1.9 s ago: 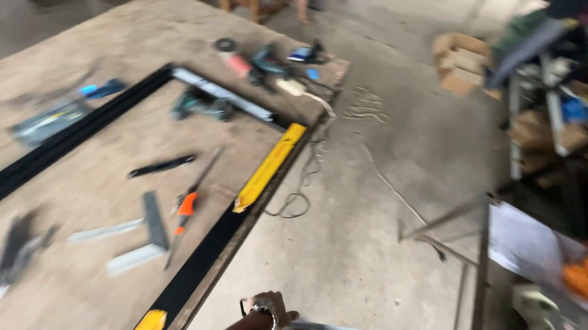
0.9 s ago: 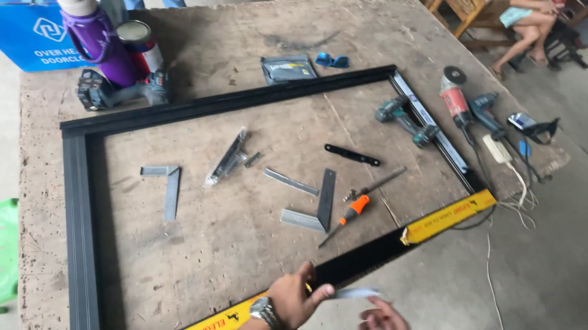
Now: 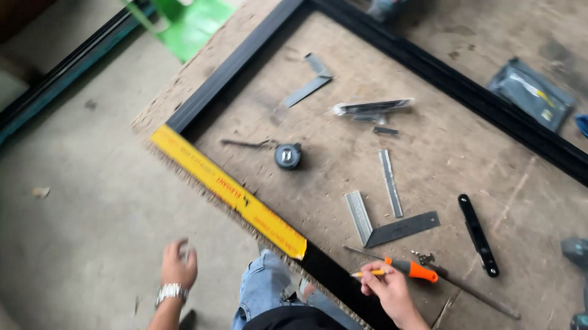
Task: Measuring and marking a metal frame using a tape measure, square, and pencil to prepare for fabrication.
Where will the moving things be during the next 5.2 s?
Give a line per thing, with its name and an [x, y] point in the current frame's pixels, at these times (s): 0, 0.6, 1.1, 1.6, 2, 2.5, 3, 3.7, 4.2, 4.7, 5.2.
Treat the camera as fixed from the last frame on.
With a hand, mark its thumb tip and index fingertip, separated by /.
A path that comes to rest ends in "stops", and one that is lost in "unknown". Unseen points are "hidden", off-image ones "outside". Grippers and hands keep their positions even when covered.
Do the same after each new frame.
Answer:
large steel try square: [379, 235] [379, 235] [363, 222] [288, 268] [251, 277] outside [300, 261] stops
yellow pencil: [369, 273] [360, 234] [375, 215] [325, 223] [347, 223] [331, 203] [328, 201] [326, 195] stops
right hand: [370, 268]/[364, 270] [352, 231]/[345, 227] [352, 238]/[359, 216] [314, 244]/[308, 232] [332, 231]/[339, 217] [318, 221]/[327, 197] [330, 219]/[331, 211] stops

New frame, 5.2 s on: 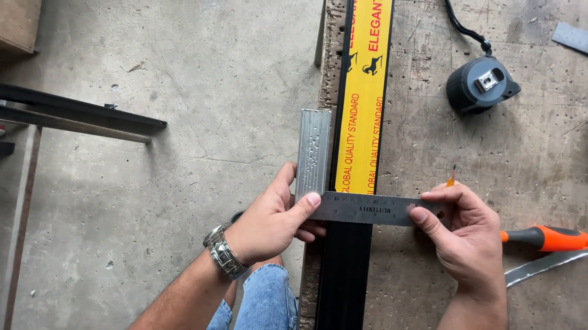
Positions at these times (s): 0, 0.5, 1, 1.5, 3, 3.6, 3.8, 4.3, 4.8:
right hand: [414, 212]/[425, 200] [418, 213]/[431, 202] [419, 213]/[434, 206] [415, 213]/[430, 206] [415, 213]/[431, 201] [414, 213]/[431, 202] [415, 212]/[433, 199] [415, 211]/[434, 194] [415, 212]/[434, 193]

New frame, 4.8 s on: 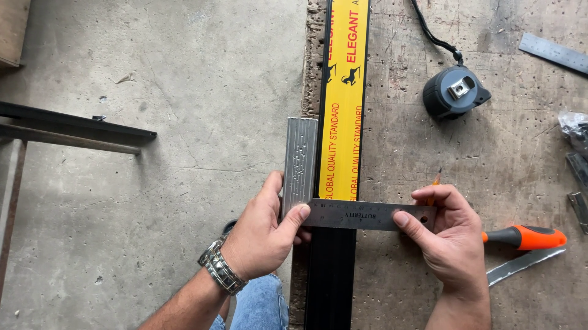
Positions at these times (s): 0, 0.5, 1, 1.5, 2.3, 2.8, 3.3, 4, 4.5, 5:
large steel try square: [319, 212] [314, 208] [340, 47] [363, 51] stops
yellow pencil: [435, 182] [500, 192] [408, 235] [385, 242] [381, 241] [381, 242] [381, 242] [376, 329] outside [381, 239]
left hand: [307, 206]/[304, 191] [302, 205]/[299, 187] [325, 60]/[318, 60] [348, 60]/[343, 51] stops
right hand: [398, 216]/[416, 197] [461, 231]/[489, 173] [389, 220]/[390, 205] [364, 233]/[365, 228] [363, 229]/[363, 234] [362, 230]/[362, 234] [362, 230]/[361, 236] [355, 311]/[354, 316] outside [356, 229]/[355, 232]

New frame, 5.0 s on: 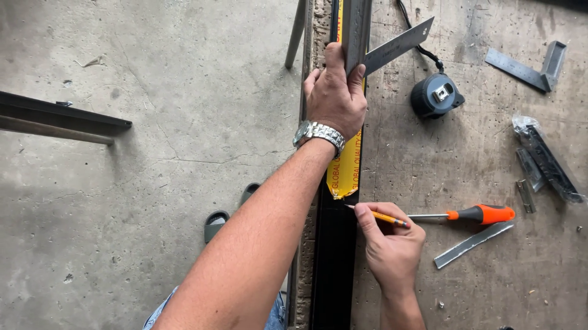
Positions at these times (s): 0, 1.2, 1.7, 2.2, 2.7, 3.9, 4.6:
large steel try square: [370, 60] [370, 61] [372, 60] [372, 61] [373, 59] [375, 71] [493, 280]
yellow pencil: [380, 216] [375, 242] [364, 311] [370, 268] hidden [421, 251] outside
left hand: [358, 65]/[353, 57] [358, 66]/[351, 56] [362, 64]/[353, 53] [360, 65]/[354, 56] [361, 63]/[354, 54] [368, 76]/[353, 65] [482, 266]/[522, 243]
right hand: [359, 209]/[358, 212] [353, 235]/[353, 234] [344, 292]/[345, 290] [350, 252]/[352, 250] unknown

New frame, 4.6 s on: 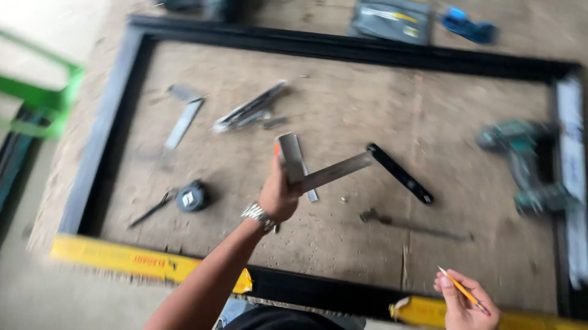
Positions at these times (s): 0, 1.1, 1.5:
large steel try square: [308, 180] [346, 186] [348, 188]
yellow pencil: [464, 291] outside outside
left hand: [297, 188]/[284, 158] [338, 187]/[349, 166] [334, 187]/[347, 169]
right hand: [445, 276]/[447, 272] outside [331, 320]/[334, 319]

